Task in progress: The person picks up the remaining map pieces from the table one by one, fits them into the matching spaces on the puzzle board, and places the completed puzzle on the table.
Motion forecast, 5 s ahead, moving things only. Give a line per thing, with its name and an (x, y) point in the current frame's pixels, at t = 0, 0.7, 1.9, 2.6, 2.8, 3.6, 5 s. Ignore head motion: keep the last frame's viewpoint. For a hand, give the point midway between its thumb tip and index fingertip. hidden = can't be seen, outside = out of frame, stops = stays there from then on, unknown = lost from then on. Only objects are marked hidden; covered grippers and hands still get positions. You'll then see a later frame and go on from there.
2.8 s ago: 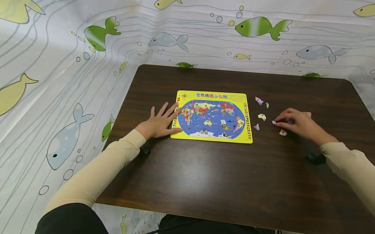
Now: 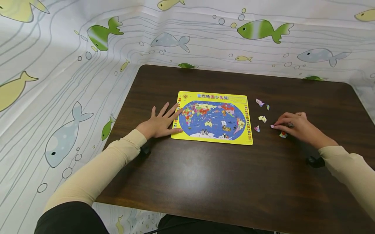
small lilac map puzzle piece: (272, 127) (262, 115) (224, 115) (223, 114) (224, 115) (225, 119) (227, 116)
right hand: (276, 129) (264, 119) (222, 117) (221, 116) (222, 118) stops

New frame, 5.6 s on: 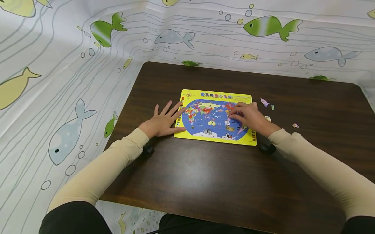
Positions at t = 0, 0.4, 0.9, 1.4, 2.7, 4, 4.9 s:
small lilac map puzzle piece: (229, 118) (229, 120) (230, 119) (231, 120) (230, 120) (223, 105) hidden
right hand: (227, 118) (228, 122) (228, 121) (230, 122) (229, 121) (222, 106) (224, 108)

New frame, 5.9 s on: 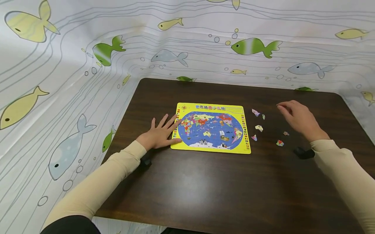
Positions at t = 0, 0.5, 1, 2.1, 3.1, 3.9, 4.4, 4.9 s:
right hand: (277, 108) (289, 132) (285, 135) (288, 134) (285, 132) stops

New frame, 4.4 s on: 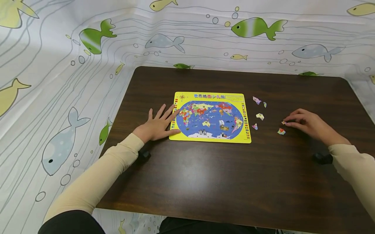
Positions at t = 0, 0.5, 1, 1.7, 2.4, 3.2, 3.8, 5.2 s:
small pink multicolored map puzzle piece: (284, 123) (285, 121) (276, 113) (240, 116) (237, 119) (236, 119) hidden hidden
right hand: (286, 124) (286, 122) (277, 116) (240, 119) (236, 121) (236, 121) (236, 113) (258, 103)

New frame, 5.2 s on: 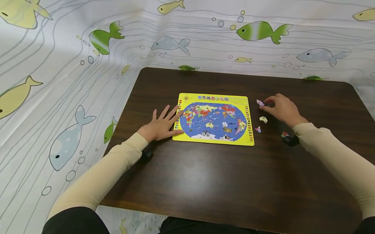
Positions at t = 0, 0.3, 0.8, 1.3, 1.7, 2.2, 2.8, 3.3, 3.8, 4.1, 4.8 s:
long pink and purple map puzzle piece: (261, 103) (260, 103) (260, 103) (259, 104) (259, 102) (238, 109) (230, 113) stops
right hand: (262, 105) (262, 105) (263, 105) (262, 106) (262, 105) (241, 112) (232, 114) (233, 114) (232, 114) (233, 113) (246, 102)

